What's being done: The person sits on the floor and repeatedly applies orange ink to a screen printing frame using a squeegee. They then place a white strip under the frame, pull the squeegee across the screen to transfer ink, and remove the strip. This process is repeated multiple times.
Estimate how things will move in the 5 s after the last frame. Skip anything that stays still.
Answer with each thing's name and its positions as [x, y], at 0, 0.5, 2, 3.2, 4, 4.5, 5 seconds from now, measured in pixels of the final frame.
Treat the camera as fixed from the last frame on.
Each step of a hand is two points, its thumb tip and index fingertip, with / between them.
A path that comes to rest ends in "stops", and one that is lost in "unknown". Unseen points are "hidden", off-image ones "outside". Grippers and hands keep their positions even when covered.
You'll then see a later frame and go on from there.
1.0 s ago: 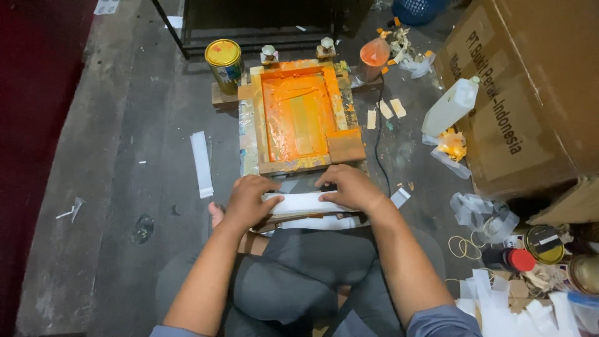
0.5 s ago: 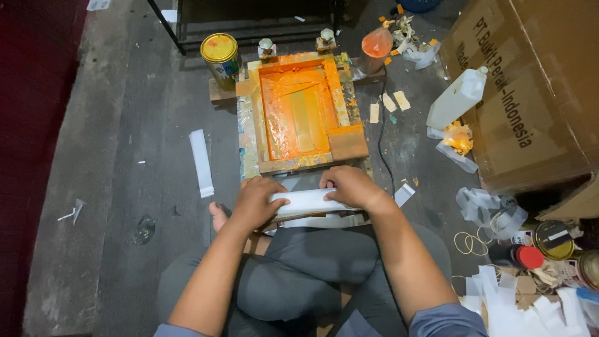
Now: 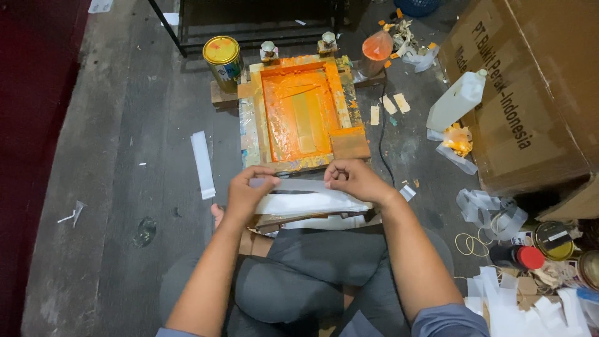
translucent white strip: [299, 185] [286, 152] [306, 168] [319, 174] [322, 175] [322, 173] [314, 164]
left hand: [280, 179]/[275, 171] [291, 185]/[285, 165] [299, 210]/[302, 184] [308, 218]/[304, 214] [297, 208]/[303, 193] [298, 206]/[303, 189] [295, 201]/[298, 182]
right hand: [327, 185]/[324, 181] [306, 180]/[306, 171] [311, 184]/[312, 170] [333, 152]/[334, 151] [361, 138]/[345, 144] [341, 148]/[340, 147] [320, 165]/[322, 154]

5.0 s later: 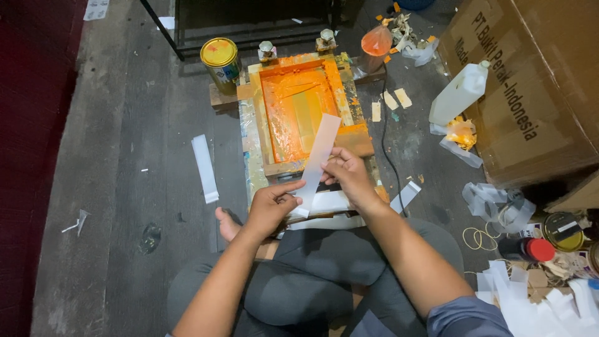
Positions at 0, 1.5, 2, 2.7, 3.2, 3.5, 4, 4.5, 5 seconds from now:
translucent white strip: [317, 164] [315, 165] [324, 172] [324, 174] [314, 185] [317, 180] [316, 183] [311, 184] [319, 173]
orange-inked wooden screen printing frame: [300, 113] [300, 113] [300, 113] [300, 113] [300, 113] [300, 113] [301, 115] [298, 113] [296, 87]
wooden squeegee: [355, 140] [355, 140] [355, 140] [355, 140] [355, 140] [349, 142] [347, 144] [344, 141] [349, 93]
right hand: [323, 164]/[324, 154] [320, 178]/[321, 165] [333, 161]/[336, 152] [344, 152]/[346, 144] [344, 164]/[346, 132] [343, 168]/[339, 137] [345, 164]/[343, 138] [346, 159]/[345, 139] [341, 119]/[345, 97]

